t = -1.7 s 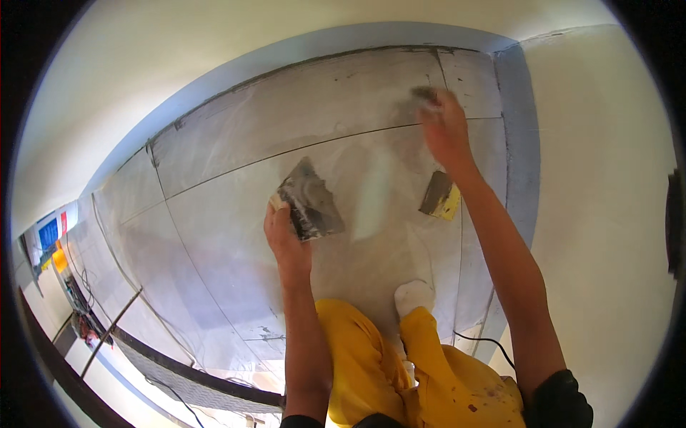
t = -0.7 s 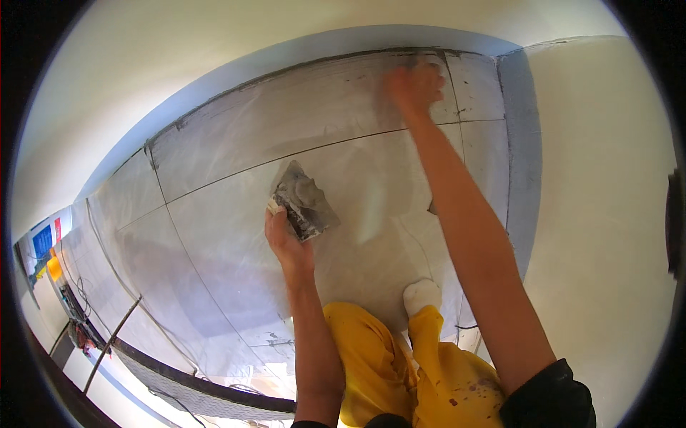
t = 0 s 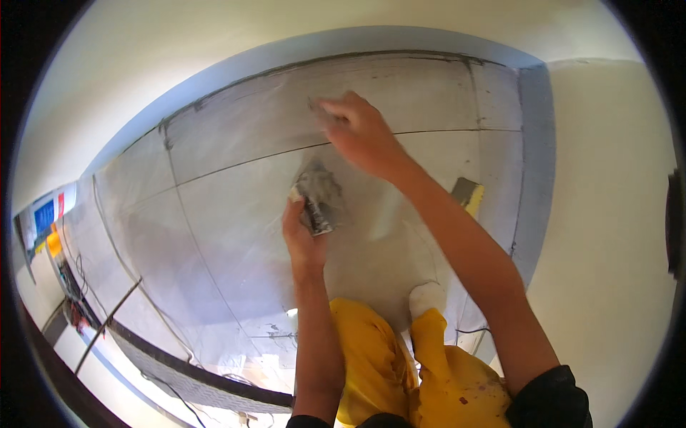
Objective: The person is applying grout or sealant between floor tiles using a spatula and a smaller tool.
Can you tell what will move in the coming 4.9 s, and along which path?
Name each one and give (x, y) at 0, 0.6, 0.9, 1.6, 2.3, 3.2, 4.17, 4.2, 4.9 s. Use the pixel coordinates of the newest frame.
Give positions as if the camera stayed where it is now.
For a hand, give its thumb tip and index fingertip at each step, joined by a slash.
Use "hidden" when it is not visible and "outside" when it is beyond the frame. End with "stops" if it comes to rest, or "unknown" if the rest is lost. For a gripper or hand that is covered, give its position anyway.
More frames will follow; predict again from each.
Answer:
wide metal scraper with wooden grip: (317, 199) (345, 203) (349, 203) (310, 201) (316, 200) (355, 207) (360, 205) (360, 205) (352, 207)
left hand: (298, 195)/(308, 179) (320, 191)/(335, 176) (319, 197)/(332, 182) (292, 197)/(300, 187) (298, 195)/(306, 181) (332, 194)/(348, 179) (333, 196)/(346, 179) stops
right hand: (334, 127)/(325, 101) (405, 184)/(372, 168) (393, 189)/(371, 174) (493, 71)/(507, 71) (484, 70)/(498, 69) (406, 202)/(372, 180) (423, 202)/(392, 188) stops

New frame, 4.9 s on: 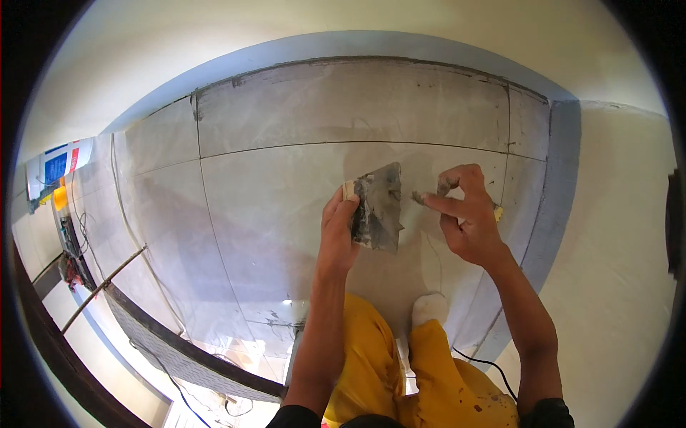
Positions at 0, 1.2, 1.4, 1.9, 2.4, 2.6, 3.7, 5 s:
wide metal scraper with wooden grip: (376, 208) (355, 201) (356, 201) (364, 201) (369, 202) (355, 191) (263, 211) (260, 213)
left hand: (357, 195)/(370, 181) (338, 191)/(347, 174) (338, 191)/(350, 176) (343, 189)/(354, 174) (340, 187)/(361, 173) (340, 193)/(350, 177) (244, 218)/(246, 209) (240, 221)/(243, 209)
right hand: (447, 210)/(420, 194) (514, 93)/(529, 96) (523, 95)/(534, 99) (471, 88)/(482, 77) (410, 198)/(369, 181) (422, 177)/(379, 173) (237, 90)/(207, 85) (305, 71)/(270, 63)

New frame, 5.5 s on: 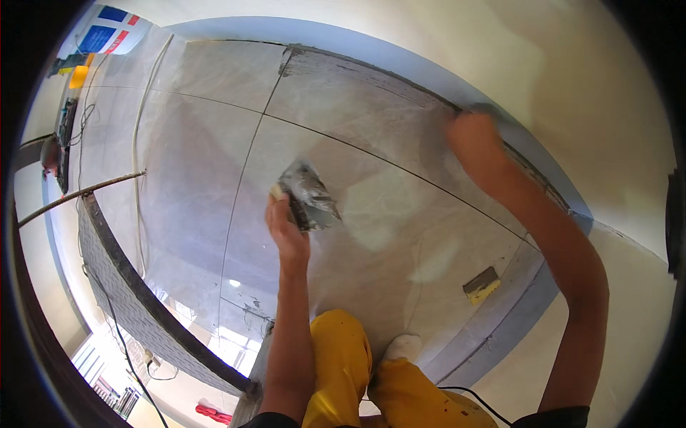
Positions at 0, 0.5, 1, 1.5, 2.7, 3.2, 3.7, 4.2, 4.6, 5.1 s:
wide metal scraper with wooden grip: (307, 198) (369, 211) (360, 208) (351, 206) (347, 205) (345, 206) (342, 204) (419, 253) (394, 234) (401, 230)
left hand: (286, 193)/(292, 181) (343, 196)/(363, 180) (335, 193)/(347, 182) (330, 195)/(346, 181) (328, 193)/(344, 179) (326, 192)/(342, 183) (326, 191)/(342, 180) (399, 226)/(415, 220) (382, 215)/(399, 210) (376, 213)/(387, 207)
right hand: (462, 133)/(439, 101) (426, 219)/(390, 193) (412, 195)/(390, 179) (401, 211)/(381, 200) (506, 163)/(490, 132) (540, 185)/(525, 159) (560, 211)/(550, 187) (451, 288)/(445, 238) (474, 260)/(462, 240) (454, 241)/(436, 229)

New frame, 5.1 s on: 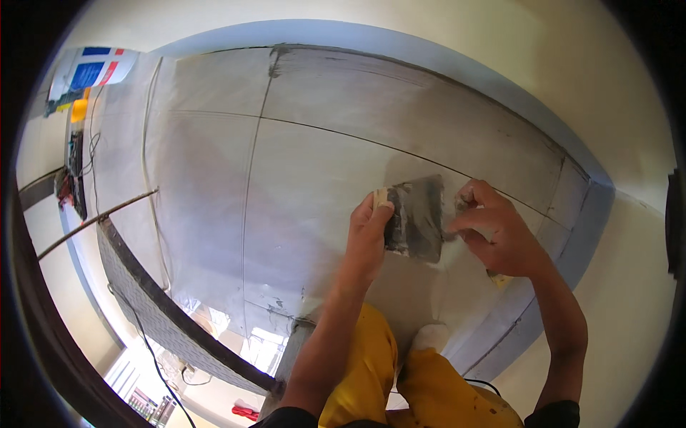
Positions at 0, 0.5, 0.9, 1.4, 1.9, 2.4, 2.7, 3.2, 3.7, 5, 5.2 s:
wide metal scraper with wooden grip: (413, 217) (364, 192) (363, 193) (363, 192) (370, 191) (419, 239) (419, 223) (440, 245) (481, 243) (465, 254) (432, 227)
small yellow plastic spreader: (498, 278) (498, 278) (498, 278) (498, 278) (498, 278) (498, 278) (498, 278) (496, 264) (511, 284) (497, 298) (515, 274)
left hand: (385, 202)/(396, 194) (339, 189)/(348, 172) (338, 189)/(348, 175) (340, 189)/(348, 175) (343, 187)/(355, 176) (410, 223)/(424, 224) (407, 213)/(419, 209) (423, 237)/(429, 222) (468, 252)/(465, 233) (449, 246)/(451, 238) (417, 220)/(421, 207)
right hand: (468, 224)/(447, 213) (387, 77)/(356, 55) (374, 71)/(349, 49) (387, 73)/(357, 48) (495, 120)/(483, 101) (469, 284)/(463, 245) (496, 276)/(513, 250) (494, 272)/(519, 253) (517, 288)/(515, 275) (512, 306)/(515, 294) (528, 289)/(527, 276)

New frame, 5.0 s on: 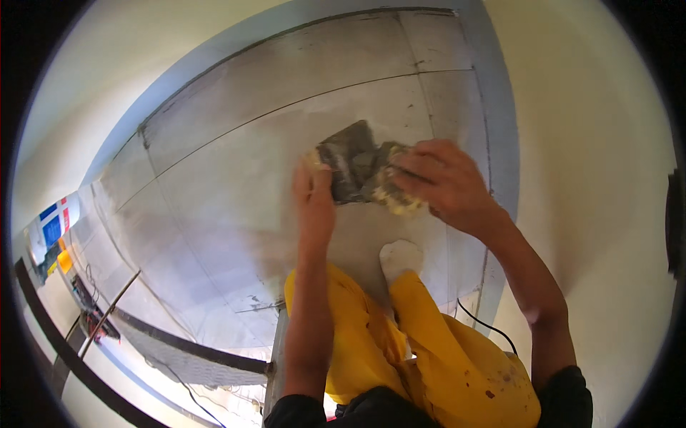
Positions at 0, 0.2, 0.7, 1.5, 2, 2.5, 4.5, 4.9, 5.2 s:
wide metal scraper with wooden grip: (345, 163) (297, 162) (298, 161) (298, 163) (308, 163) (366, 177) (358, 179) (369, 181) (354, 179)
small yellow plastic spreader: (394, 179) (414, 145) (467, 76) (473, 95) (461, 90) (393, 187) (440, 151) (442, 176) (415, 193)
left hand: (319, 167)/(322, 159) (272, 167)/(277, 154) (272, 167)/(278, 154) (273, 166)/(278, 153) (280, 168)/(285, 157) (352, 167)/(353, 166) (321, 176)/(328, 168) (344, 171)/(354, 166) (329, 175)/(329, 163)
right hand: (432, 178)/(409, 163) (448, 150)/(434, 138) (462, 91)/(470, 93) (469, 116)/(474, 118) (456, 113)/(458, 107) (436, 178)/(409, 170) (447, 173)/(448, 158) (462, 186)/(442, 172) (455, 188)/(432, 182)

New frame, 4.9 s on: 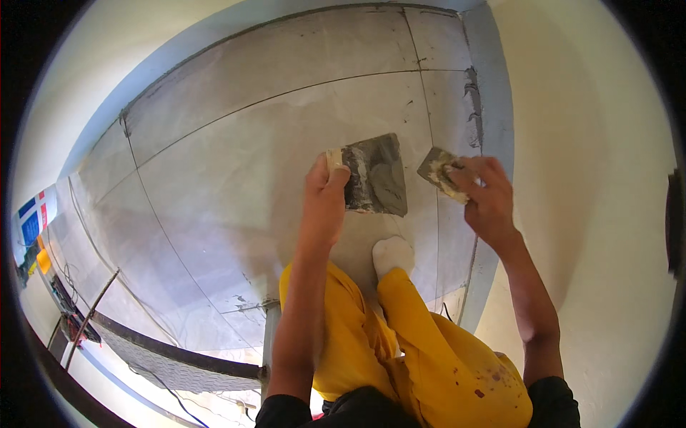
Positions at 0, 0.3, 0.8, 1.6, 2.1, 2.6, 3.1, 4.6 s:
wide metal scraper with wooden grip: (371, 175) (353, 173) (320, 156) (324, 155) (337, 161) (390, 182) (334, 156) (358, 173)
small yellow plastic spreader: (445, 174) (417, 190) (478, 112) (459, 70) (466, 177) (451, 187) (497, 168) (413, 203)
left hand: (346, 165)/(355, 160) (328, 168)/(326, 156) (291, 156)/(301, 146) (293, 159)/(300, 149) (311, 169)/(310, 158) (364, 173)/(375, 165) (304, 154)/(312, 146) (333, 175)/(325, 159)
right hand: (463, 185)/(445, 170) (456, 186)/(435, 179) (475, 135)/(480, 130) (479, 89)/(471, 72) (482, 185)/(477, 174) (466, 200)/(450, 183) (507, 183)/(499, 174) (445, 203)/(425, 194)

